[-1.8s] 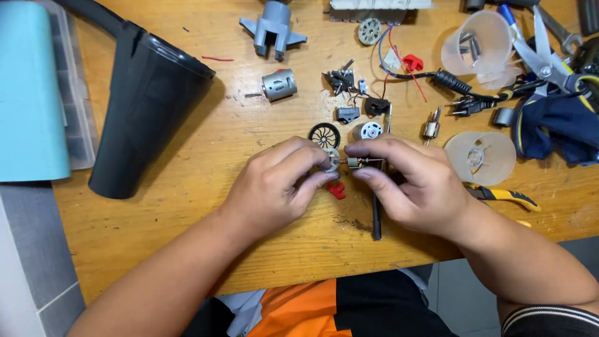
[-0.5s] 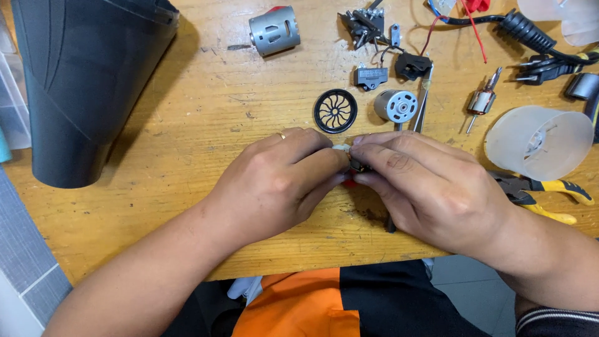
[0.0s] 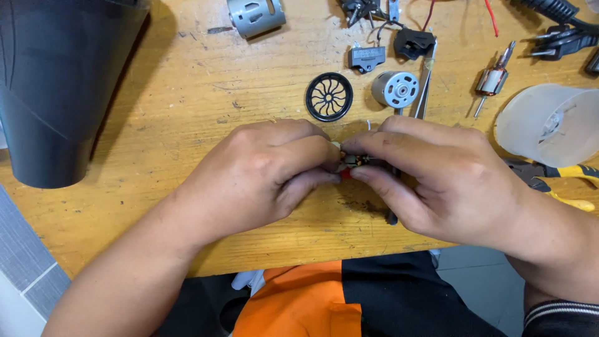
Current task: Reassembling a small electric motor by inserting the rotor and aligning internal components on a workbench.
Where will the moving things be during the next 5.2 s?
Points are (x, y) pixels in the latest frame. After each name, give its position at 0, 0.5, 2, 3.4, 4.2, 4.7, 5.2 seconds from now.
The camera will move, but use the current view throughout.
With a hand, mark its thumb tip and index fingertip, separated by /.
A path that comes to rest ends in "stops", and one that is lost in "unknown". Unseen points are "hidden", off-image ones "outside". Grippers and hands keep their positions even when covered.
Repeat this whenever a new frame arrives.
small motor rotor with copper windings: (352, 159) (360, 153) (358, 162) (358, 170) (357, 169) (363, 163) (377, 159)
white plastic motor end cap: (336, 154) (340, 154) (343, 146) (347, 149) (350, 143) (344, 147) (342, 150)
left hand: (336, 172)/(333, 163) (342, 173)/(330, 166) (340, 163)/(328, 147) (345, 166)/(341, 142) (347, 162)/(344, 139) (348, 163)/(339, 135) (350, 170)/(345, 130)
right hand: (358, 171)/(349, 142) (359, 162)/(353, 141) (356, 175)/(363, 149) (349, 190)/(368, 168) (350, 188)/(367, 173) (352, 184)/(375, 163) (373, 177)/(386, 149)

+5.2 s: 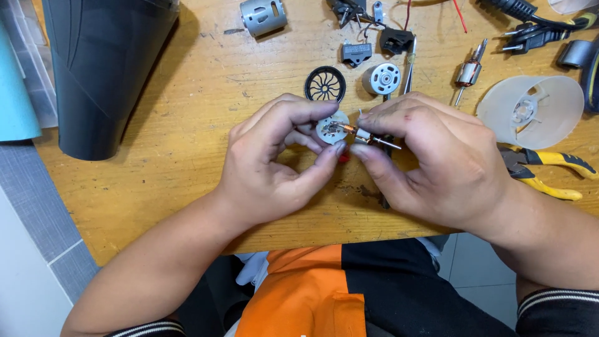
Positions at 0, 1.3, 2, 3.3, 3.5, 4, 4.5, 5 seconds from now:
small motor rotor with copper windings: (363, 137) (340, 138) (358, 137) (365, 182) stops
white plastic motor end cap: (332, 127) (320, 122) (319, 128) (307, 85) (302, 92) (308, 97) (323, 113) (327, 114)
gray pen-style screwdriver: (387, 150) (387, 150) (387, 150) (387, 150) (388, 135) (393, 166) (426, 184) (414, 189)
left hand: (340, 146)/(333, 109) (317, 140)/(342, 109) (317, 138)/(343, 118) (305, 95)/(306, 57) (303, 100)/(314, 79) (310, 110)/(312, 62) (322, 126)/(331, 96) (325, 127)/(336, 97)
right hand: (358, 149)/(370, 125) (330, 150)/(351, 135) (352, 152)/(368, 125) (368, 167)/(375, 154) (377, 159)/(389, 143) (382, 181)/(394, 154) (373, 164)/(364, 141) (365, 161)/(358, 145)

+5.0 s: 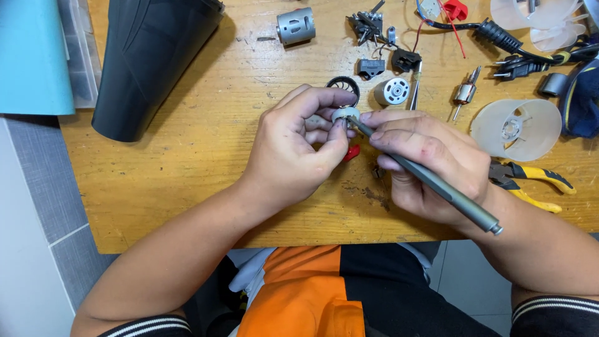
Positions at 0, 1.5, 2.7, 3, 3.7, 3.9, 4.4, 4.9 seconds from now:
small motor rotor with copper windings: (379, 171) (379, 171) (379, 171) (379, 171) (379, 171) (374, 176) (379, 142) (369, 138)
white plastic motor end cap: (345, 117) (350, 121) (341, 125) (336, 115) (317, 100) (318, 99) (346, 123) (343, 115)
gray pen-style screwdriver: (426, 176) (430, 173) (424, 168) (457, 146) (406, 148) (385, 119) stops
left hand: (342, 128)/(354, 103) (345, 131)/(360, 103) (339, 131)/(355, 115) (337, 122)/(354, 104) (318, 106)/(332, 87) (319, 105)/(332, 85) (344, 132)/(357, 110) (344, 121)/(352, 102)
right hand: (381, 155)/(375, 141) (383, 151)/(373, 145) (375, 151)/(366, 138) (392, 143)/(385, 129) (408, 154)/(383, 131) (361, 191)/(395, 176) (371, 154)/(391, 139) (364, 148)/(374, 136)

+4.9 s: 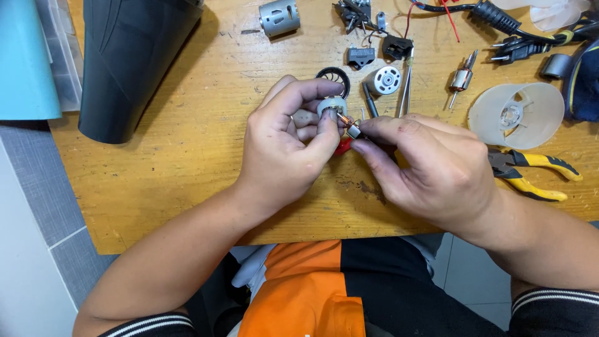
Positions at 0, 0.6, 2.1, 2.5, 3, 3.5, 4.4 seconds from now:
left hand: (333, 114)/(340, 93) (336, 121)/(347, 92) (334, 123)/(352, 101) (331, 108)/(338, 78) (333, 109)/(339, 79) (336, 112)/(344, 84) (335, 114)/(346, 74)
right hand: (355, 142)/(364, 128) (358, 140)/(362, 124) (363, 131)/(361, 118) (361, 130)/(360, 104) (349, 133)/(353, 111) (345, 131)/(358, 110) (344, 130)/(360, 106)

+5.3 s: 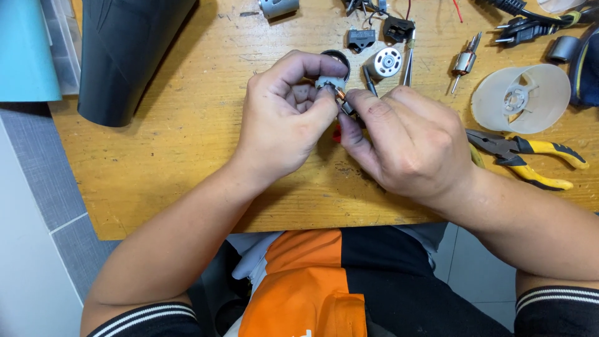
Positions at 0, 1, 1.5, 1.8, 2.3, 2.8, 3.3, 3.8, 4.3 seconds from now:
small motor rotor with copper windings: (347, 108) (346, 110) hidden hidden hidden (342, 100) (348, 97) (345, 106) (353, 93)
white plastic motor end cap: (329, 85) (335, 92) hidden hidden hidden (332, 93) (334, 95) (334, 99) (340, 85)
left hand: (332, 92)/(345, 71) (326, 101)/(345, 65) (326, 115)/(347, 71) (331, 111)/(344, 75) (336, 111)/(345, 75) (333, 113)/(345, 72) (330, 111)/(343, 69) (332, 115)/(348, 74) (343, 108)/(342, 58)
right hand: (340, 114)/(353, 90) (352, 121)/(350, 99) (360, 106)/(340, 91) (354, 116)/(336, 94) (353, 114)/(341, 90) (349, 106)/(348, 81) (354, 107)/(352, 83) (360, 108)/(347, 88) (360, 100)/(357, 77)

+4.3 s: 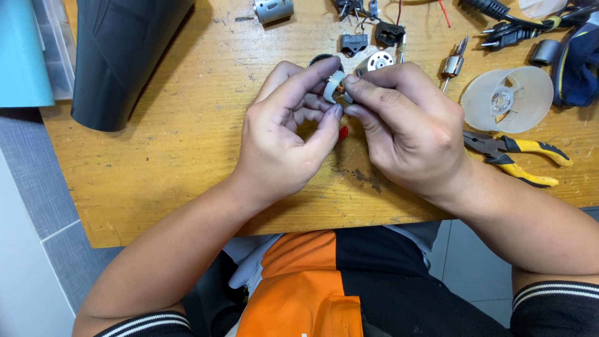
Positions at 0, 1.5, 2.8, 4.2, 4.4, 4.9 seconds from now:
small motor rotor with copper windings: (347, 95) (351, 94) (327, 95) (336, 93) (339, 100) (342, 114)
white plastic motor end cap: (334, 87) (339, 86) (337, 86) (340, 73) (341, 78) (343, 91)
gray pen-style screwdriver: hidden hidden (367, 117) (461, 138) (439, 156) (408, 196)
left hand: (338, 109)/(336, 60) (329, 112)/(348, 69) (318, 102)/(334, 83) (328, 105)/(335, 42) (333, 111)/(339, 51) (334, 127)/(348, 74)
right hand: (354, 101)/(351, 79) (355, 97)/(360, 85) (371, 128)/(377, 107) (398, 125)/(388, 104) (381, 121)/(381, 108) (374, 162)/(373, 149)

